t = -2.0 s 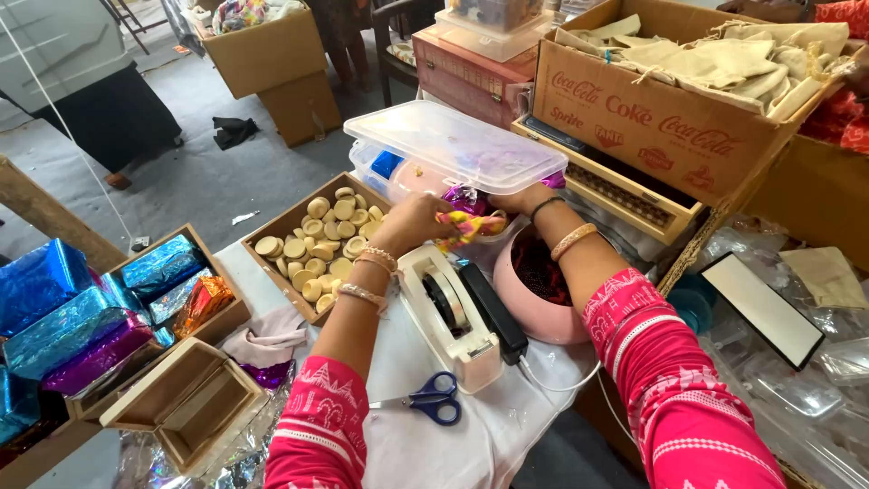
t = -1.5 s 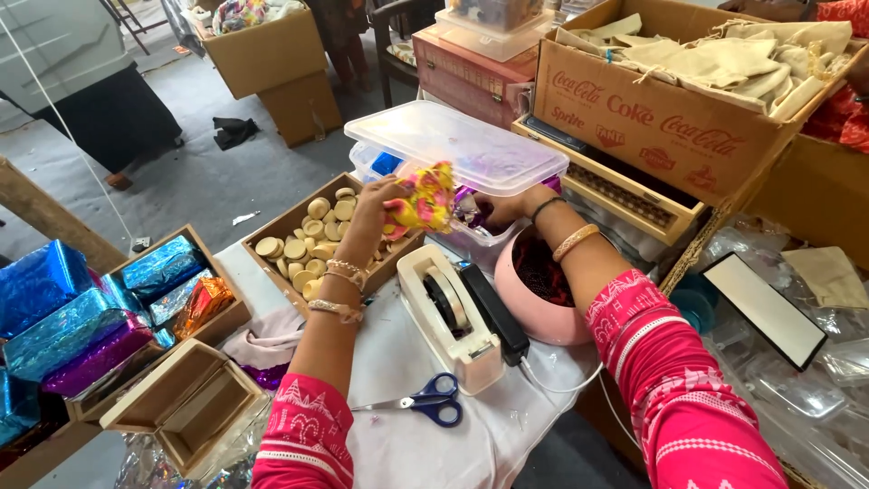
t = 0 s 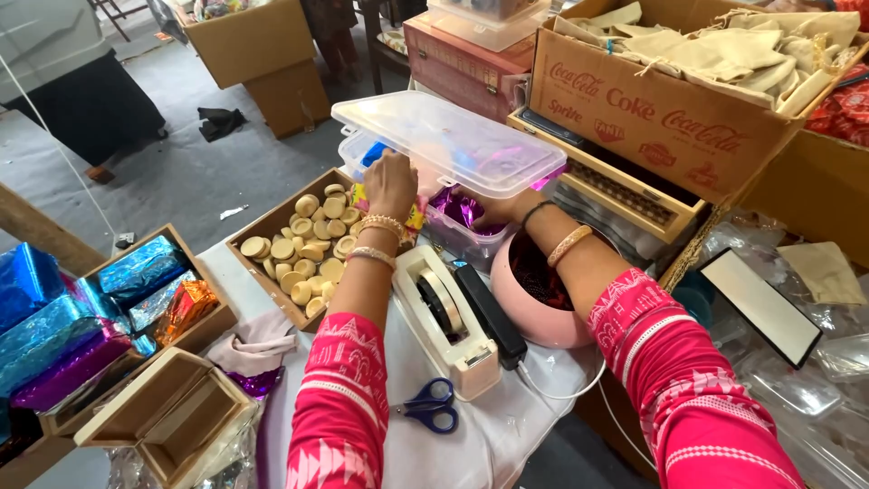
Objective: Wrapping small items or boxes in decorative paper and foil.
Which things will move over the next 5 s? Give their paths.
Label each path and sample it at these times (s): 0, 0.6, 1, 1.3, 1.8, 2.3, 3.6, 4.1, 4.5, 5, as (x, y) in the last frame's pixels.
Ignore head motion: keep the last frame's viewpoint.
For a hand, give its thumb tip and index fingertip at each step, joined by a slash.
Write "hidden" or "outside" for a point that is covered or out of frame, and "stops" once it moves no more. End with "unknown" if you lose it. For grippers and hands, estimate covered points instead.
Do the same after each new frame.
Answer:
yellow floral drawstring pouch: (369, 204) (374, 192) (373, 185) (373, 185) (372, 253) (232, 419) (221, 452) (204, 429) (212, 426) (207, 434)
clear plastic container lid: (449, 140) (447, 140) (448, 141) (450, 138) (452, 147) (434, 192) stops
left hand: (414, 167)/(403, 169) (415, 160)/(411, 158) (418, 163)/(416, 158) (417, 173)/(423, 171) (394, 205)/(393, 198) (227, 336)/(233, 327) (210, 416)/(212, 395) (199, 407)/(195, 392) (208, 416)/(214, 393) (200, 419)/(207, 396)
right hand: (476, 230)/(454, 190) (477, 224)/(467, 184) (480, 203)/(469, 182) (464, 178)/(469, 165) (436, 215)/(458, 219) (366, 345)/(373, 330) (220, 382)/(230, 386) (228, 359)/(252, 378) (200, 387)/(212, 375) (207, 382)/(231, 372)

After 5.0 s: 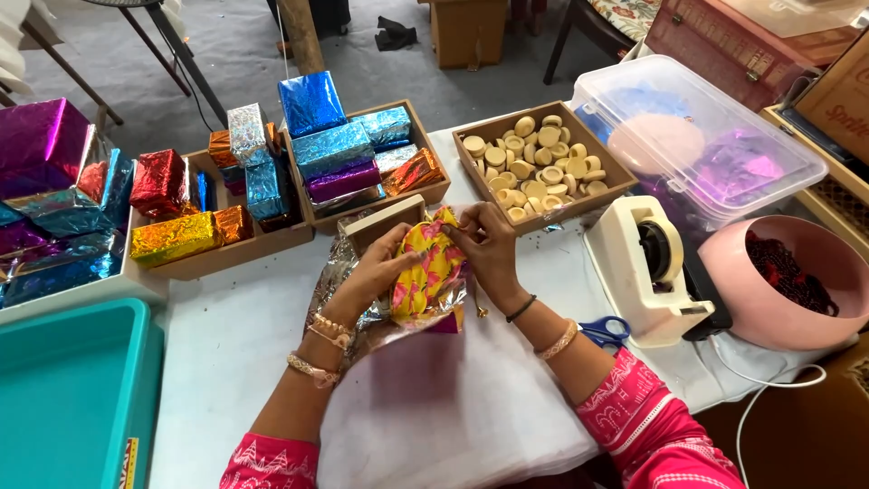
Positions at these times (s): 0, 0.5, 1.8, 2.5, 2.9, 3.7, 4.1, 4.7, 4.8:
yellow floral drawstring pouch: (426, 268) (415, 277) (412, 300) (432, 232) (438, 230) (439, 236) (444, 232) (439, 241) (439, 243)
left hand: (424, 255)/(426, 241) (412, 231)/(416, 225) (423, 257)/(424, 249) (419, 245)/(415, 217) (414, 235)/(407, 226) (420, 240)/(414, 224) (427, 244)/(421, 225) stops
right hand: (445, 226)/(465, 226) (438, 237)/(458, 231) (439, 289)/(437, 285) (453, 248)/(442, 243) (458, 239)/(444, 235) (436, 265)/(439, 248) (445, 246)/(442, 239) (428, 268)/(430, 235) (428, 270)/(427, 239)

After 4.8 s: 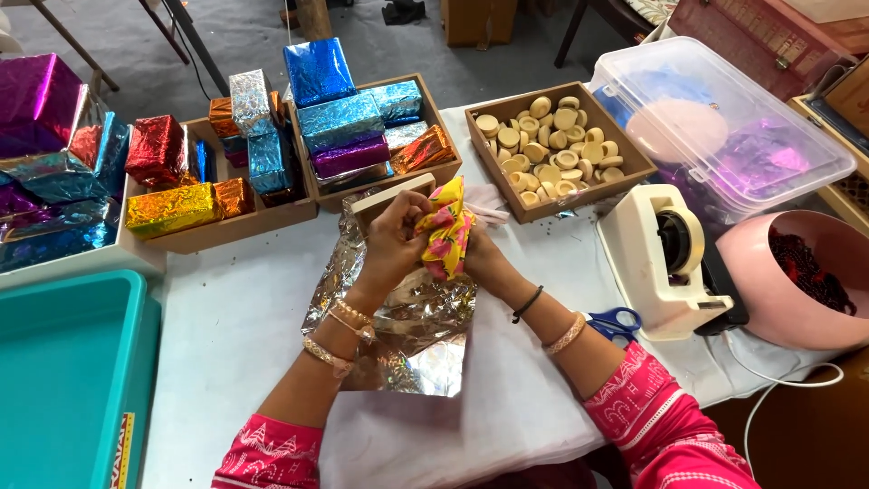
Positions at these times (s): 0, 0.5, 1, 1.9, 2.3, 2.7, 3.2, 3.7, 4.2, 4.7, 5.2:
yellow floral drawstring pouch: (447, 230) (439, 202) (419, 232) (430, 312) (433, 315) (433, 319) (430, 327) (430, 329) (434, 325) (439, 325) (444, 305)
dark bead string with red tassel: hidden hidden hidden hidden (474, 204) (462, 218) (479, 214) (503, 233) (495, 232) (514, 184) (458, 227)
left hand: (438, 228)/(432, 212) (401, 191)/(401, 197) (370, 251)/(375, 214) (457, 262)/(449, 235) (453, 262)/(449, 244) (450, 266)/(444, 247) (444, 278)/(440, 261) (442, 276)/(443, 263) (449, 267)/(449, 255) stops
right hand: (435, 257)/(434, 225) (458, 222)/(448, 208) (477, 208)/(458, 194) (458, 244)/(450, 237) (487, 216)/(465, 182) (469, 209)/(461, 202) (490, 198)/(467, 181) (499, 201)/(498, 203) (497, 233)/(496, 225) (517, 183)/(514, 170) (467, 221)/(471, 210)

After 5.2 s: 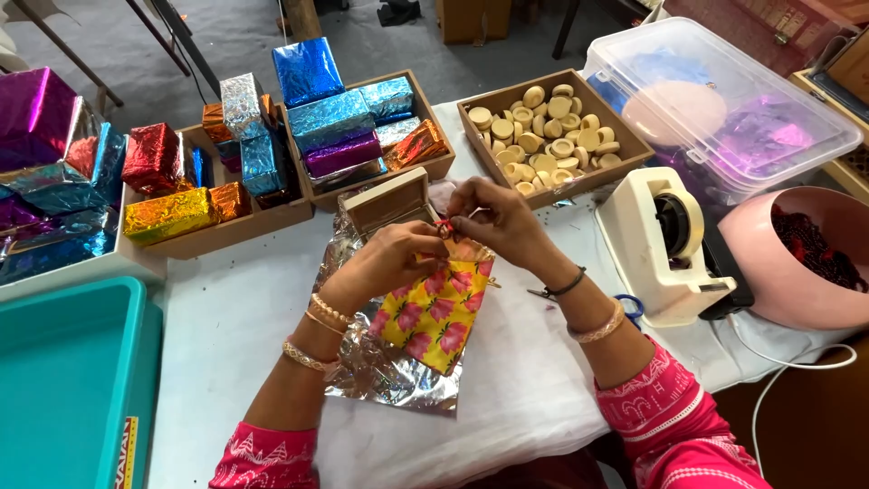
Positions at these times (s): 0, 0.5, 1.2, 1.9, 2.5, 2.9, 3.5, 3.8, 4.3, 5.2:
yellow floral drawstring pouch: (434, 307) (424, 276) (411, 227) (430, 264) (428, 273) (421, 269) (434, 260) (437, 246) (445, 253) (418, 225)
left hand: (444, 268)/(444, 257) (426, 240)/(426, 228) (490, 299)/(514, 277) (515, 435)/(570, 447) (428, 262)/(414, 193) (399, 244)/(392, 234) (406, 252)/(400, 231) (390, 238)/(387, 224) (430, 249)/(431, 245) (427, 252)/(408, 200)
right hand: (454, 221)/(458, 210) (454, 216)/(453, 197) (451, 218)/(450, 190) (458, 231)/(458, 204) (450, 251)/(441, 216) (453, 238)/(446, 245) (456, 231)/(447, 220) (470, 218)/(452, 210) (448, 245)/(438, 237) (417, 206)/(397, 190)

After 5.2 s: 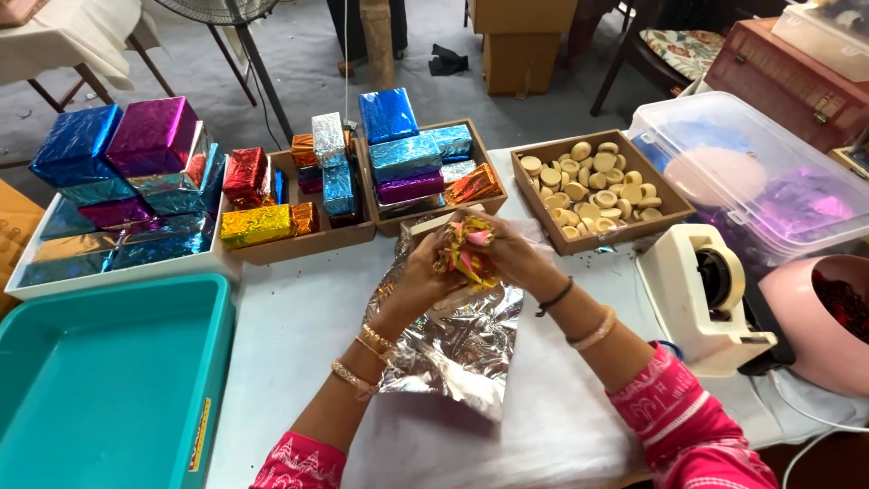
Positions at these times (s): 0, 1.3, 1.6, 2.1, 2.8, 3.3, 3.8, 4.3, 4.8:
yellow floral drawstring pouch: (468, 251) (457, 258) (457, 267) (464, 262) (459, 271) (461, 265) (456, 268) (462, 270) hidden
left hand: (476, 276)/(462, 227) (443, 291)/(444, 283) (447, 275)/(439, 269) (454, 267)/(456, 254) (450, 277)/(452, 262) (459, 289)/(449, 273) (440, 273)/(440, 264) (439, 281)/(456, 257) (455, 292)/(454, 279)
right hand: (468, 234)/(451, 218) (456, 270)/(453, 237) (462, 260)/(453, 238) (466, 253)/(460, 234) (462, 277)/(452, 249) (459, 267)/(455, 253) (458, 249)/(457, 243) (468, 256)/(456, 242) (468, 257)/(456, 251)

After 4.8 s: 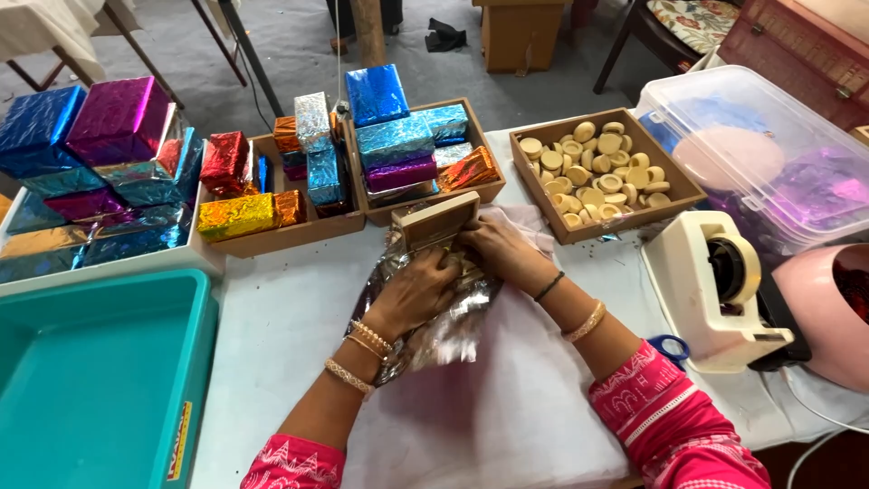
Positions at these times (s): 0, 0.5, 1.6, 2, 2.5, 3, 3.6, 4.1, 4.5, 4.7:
small hinged wooden box: (443, 236) (443, 236) (443, 247) (453, 260) (454, 260) (456, 252) (458, 256) stops
left hand: (454, 285)/(453, 272) (456, 297)/(460, 277) (430, 256)/(408, 209) (442, 255)/(436, 232) (445, 263)/(435, 242) (444, 267)/(436, 244) (447, 278)/(439, 252) (452, 290)/(442, 261) stops
right hand: (466, 249)/(454, 243) (465, 263)/(451, 251) (459, 267)/(444, 259) (469, 268)/(455, 256) (465, 273)/(459, 272) (470, 270)/(477, 262) (475, 279)/(496, 275) (482, 264)/(502, 258) (480, 278)/(494, 255) (483, 285)/(495, 254)

